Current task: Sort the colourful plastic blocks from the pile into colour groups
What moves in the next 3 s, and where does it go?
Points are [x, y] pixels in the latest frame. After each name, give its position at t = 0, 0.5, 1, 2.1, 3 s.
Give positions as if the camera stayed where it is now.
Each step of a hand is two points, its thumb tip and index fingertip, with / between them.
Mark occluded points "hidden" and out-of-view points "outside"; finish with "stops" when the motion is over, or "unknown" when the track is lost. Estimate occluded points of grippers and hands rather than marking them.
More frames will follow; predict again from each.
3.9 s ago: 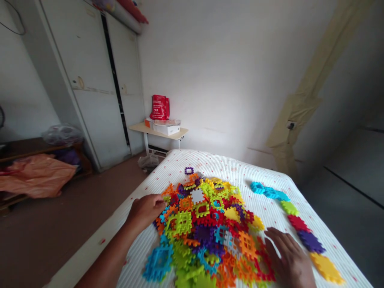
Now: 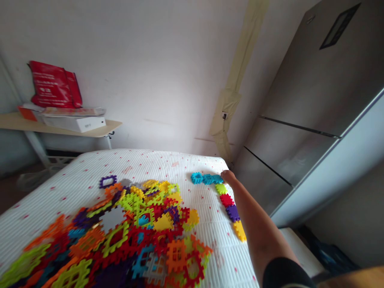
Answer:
blue square frame block: outside outside outside outside [130, 239]

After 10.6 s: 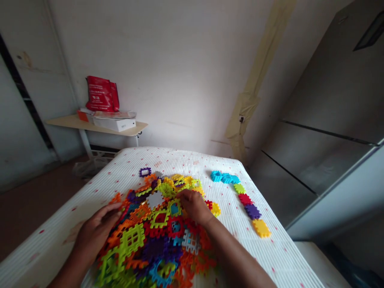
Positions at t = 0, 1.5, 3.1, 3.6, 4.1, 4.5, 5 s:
blue cut-out block: [175, 209] [218, 189] [239, 175] [237, 178] stops
right hand: [184, 202]/[175, 198] [225, 191]/[221, 188] [239, 178]/[241, 177] [237, 180]/[239, 178] [235, 181]/[238, 179] [236, 180]/[238, 177] [198, 223]/[195, 210]

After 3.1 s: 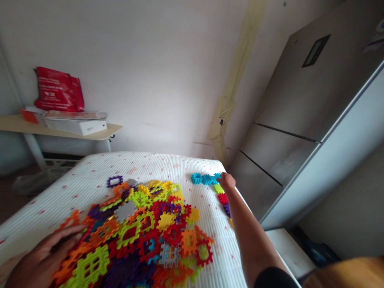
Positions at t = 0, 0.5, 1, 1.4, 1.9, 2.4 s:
right hand: [219, 179]/[221, 177] [216, 181]/[218, 179] [215, 182]/[218, 180] [215, 181]/[217, 178] [173, 232]/[170, 219] [150, 272]/[153, 240]

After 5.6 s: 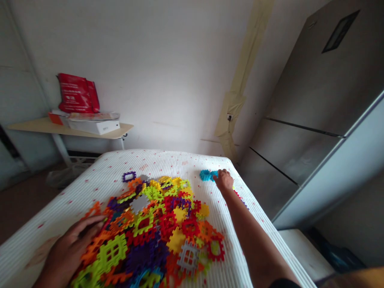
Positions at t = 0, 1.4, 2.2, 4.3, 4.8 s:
blue toothed block: hidden [117, 224] [108, 228] [216, 173] [215, 174]
right hand: [215, 175]/[218, 175] [141, 211]/[141, 216] [113, 227]/[118, 224] [217, 175]/[219, 174] [216, 174]/[218, 173]

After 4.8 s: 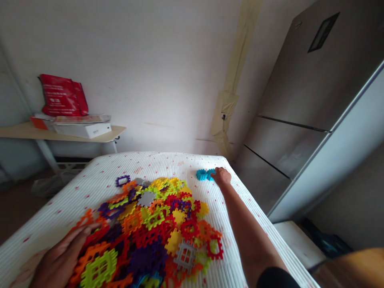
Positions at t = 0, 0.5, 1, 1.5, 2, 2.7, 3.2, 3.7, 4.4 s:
blue round-hole block: outside outside outside [169, 226] [162, 237] [150, 255] [181, 208] [163, 225] [166, 252]
blue window block: outside outside outside outside outside [116, 281] [145, 231] [148, 231] [158, 260]
lime green block: hidden hidden hidden outside outside [131, 261] [152, 229] hidden hidden

